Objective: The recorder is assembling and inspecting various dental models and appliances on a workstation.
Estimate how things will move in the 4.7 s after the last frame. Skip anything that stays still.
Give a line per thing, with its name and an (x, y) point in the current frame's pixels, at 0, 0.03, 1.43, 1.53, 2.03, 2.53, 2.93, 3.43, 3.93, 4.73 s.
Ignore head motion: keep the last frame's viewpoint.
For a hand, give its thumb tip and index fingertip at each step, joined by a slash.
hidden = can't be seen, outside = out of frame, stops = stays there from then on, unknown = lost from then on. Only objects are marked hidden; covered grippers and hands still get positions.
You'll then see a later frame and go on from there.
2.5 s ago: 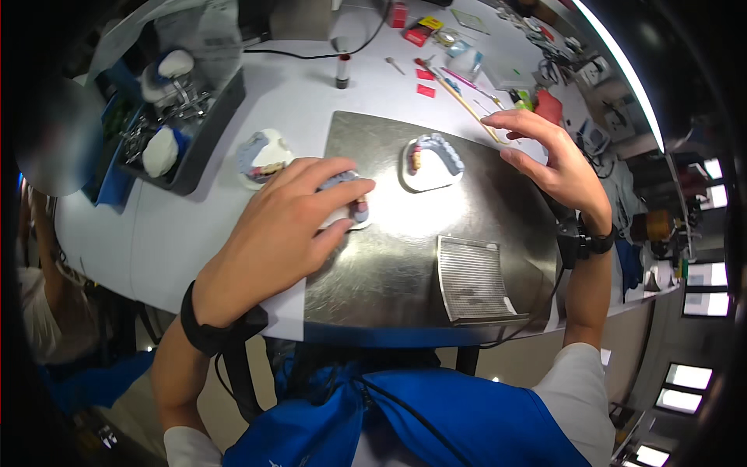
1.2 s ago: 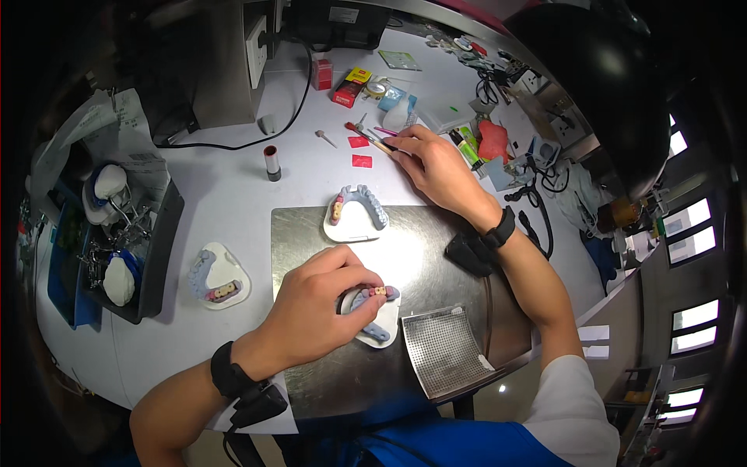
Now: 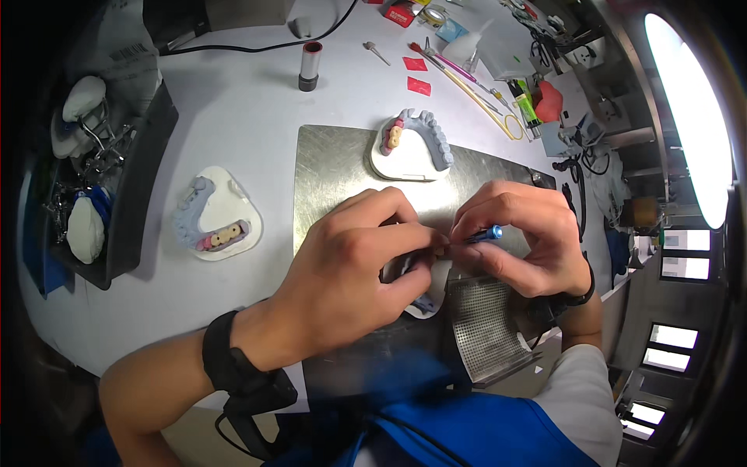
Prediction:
dental model with blue teeth and white base: (420, 286) (420, 286) hidden hidden (434, 301) (432, 300) (433, 302) (430, 298) (430, 293) (428, 287)
small blue-handled screwdriver: (483, 235) (483, 235) (450, 249) (448, 250) (451, 245) (459, 240) (462, 244) (451, 245) stops
left hand: (414, 263)/(428, 244) (414, 263)/(429, 244) (439, 264)/(426, 258) (441, 265)/(426, 259) (439, 262)/(429, 254) (446, 263)/(430, 253) (446, 265)/(442, 250) (446, 261)/(432, 254) (435, 255)/(432, 243) (427, 255)/(437, 239)
right hand: (471, 250)/(468, 231) (470, 251)/(466, 233) (449, 263)/(485, 246) (453, 268)/(482, 249) (446, 272)/(477, 240) (461, 256)/(479, 232) (463, 260)/(479, 234) (447, 268)/(480, 238) (448, 263)/(475, 235) (457, 253)/(479, 235)

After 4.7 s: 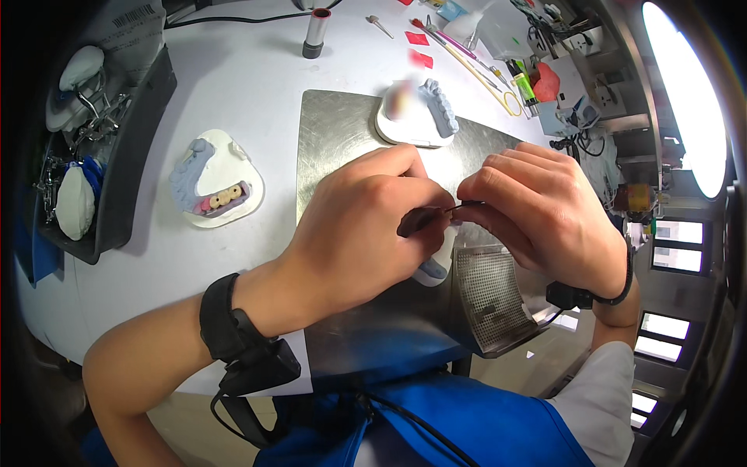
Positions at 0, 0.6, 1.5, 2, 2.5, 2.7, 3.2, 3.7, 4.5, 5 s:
small blue-handled screwdriver: (466, 204) (470, 200) (476, 199) (478, 198) (471, 200) (469, 201) (462, 203) (473, 201) (479, 187) (473, 200)
right hand: (464, 218)/(486, 198) (459, 220)/(498, 200) (470, 219)/(492, 195) (478, 215)/(493, 195) (459, 217)/(496, 202) (474, 214)/(473, 194) (468, 217)/(486, 194) (466, 228)/(480, 192) (466, 220)/(469, 182) (460, 219)/(457, 195)

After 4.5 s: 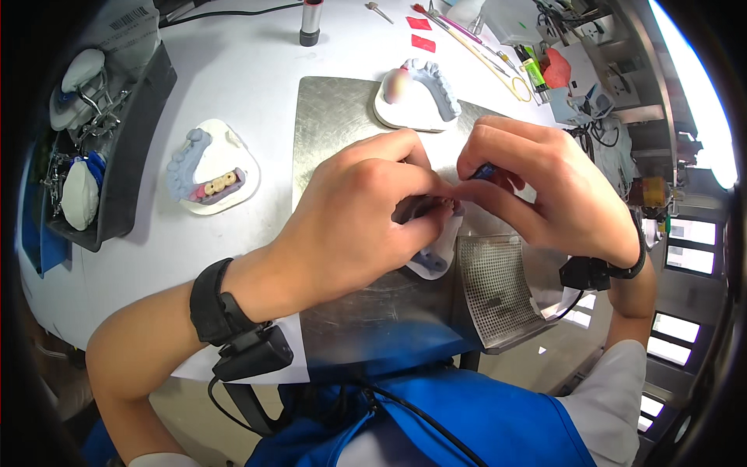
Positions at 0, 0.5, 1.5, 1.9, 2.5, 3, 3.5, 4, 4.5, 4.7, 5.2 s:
dental model with blue teeth and white base: (432, 238) (430, 236) (427, 231) (429, 224) (438, 216) stops
small blue-handled screwdriver: (482, 173) (475, 186) (496, 184) (502, 191) (503, 170) (505, 160) (502, 136) (479, 150) (487, 149) stops
small ivory dental crown: hidden (448, 208) (444, 207) (440, 197) (445, 174) (455, 158) (470, 161) stops
left hand: (432, 213)/(441, 191) (427, 217)/(437, 195) (412, 216)/(424, 193) (421, 211)/(423, 193) (432, 195)/(430, 179) (432, 201)/(441, 170) (430, 201)/(442, 172) (429, 201)/(430, 183) (433, 196)/(433, 178) (435, 195)/(435, 175) (438, 193)/(439, 176)
right hand: (468, 207)/(471, 167) (462, 206)/(458, 180) (461, 228)/(454, 191) (453, 210)/(447, 192) (458, 182)/(447, 175) (466, 173)/(459, 154) (491, 152)/(468, 134) (457, 177)/(460, 154) (462, 177)/(469, 155) (464, 171)/(469, 152) (464, 174)/(491, 151)

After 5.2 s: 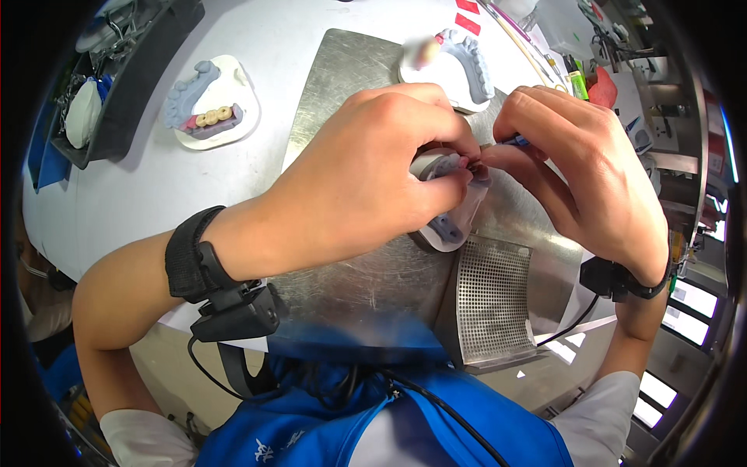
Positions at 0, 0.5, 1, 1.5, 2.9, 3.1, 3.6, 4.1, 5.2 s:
small blue-handled screwdriver: (514, 141) (517, 141) (521, 140) (526, 138) (542, 117) (531, 111) (531, 101) (532, 105) (497, 119)
tiny copper-colored implant abutment: (473, 165) (471, 166) (473, 166) hidden (475, 122) (461, 116) (464, 124) (462, 128) (456, 128)
left hand: (453, 178)/(458, 159) (454, 178)/(462, 157) (453, 179)/(460, 156) (454, 178)/(470, 160) (466, 129)/(466, 117) (452, 124)/(455, 112) (454, 132)/(462, 116) (451, 131)/(463, 117) (444, 129)/(458, 119)
right hand: (486, 161)/(521, 142) (492, 165)/(520, 145) (495, 154)/(519, 137) (485, 154)/(522, 138) (519, 125)/(529, 109) (505, 118)/(516, 105) (509, 103)/(512, 109) (508, 100)/(516, 131) (513, 97)/(516, 128)

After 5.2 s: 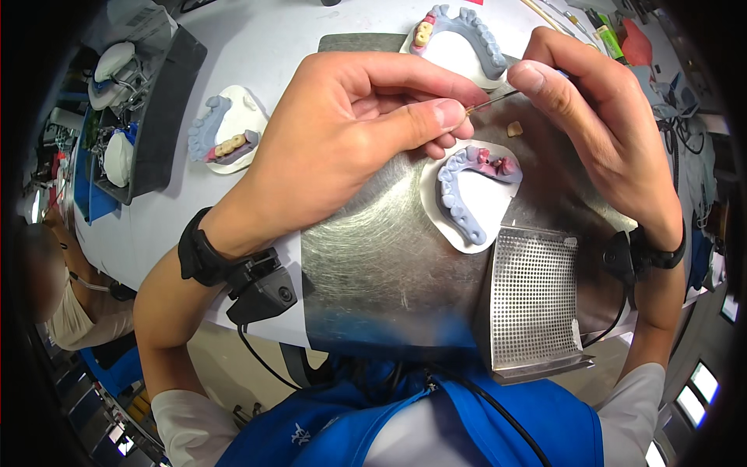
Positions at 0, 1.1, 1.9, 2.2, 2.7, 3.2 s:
small blue-handled screwdriver: (514, 92) (538, 63) (537, 78) (519, 97) (548, 69) (544, 96)
tiny copper-colored implant abutment: (468, 111) (467, 112) (471, 119) (470, 121) (471, 119) (454, 92)
left hand: (451, 115)/(471, 99) (453, 121)/(466, 91) (457, 131)/(465, 90) (456, 134)/(463, 87) (456, 133)/(463, 85) (442, 105)/(460, 82)
right hand: (521, 63)/(540, 98) (504, 51)/(528, 103) (515, 70)/(535, 109) (518, 71)/(539, 107) (530, 72)/(531, 84) (549, 103)/(558, 96)

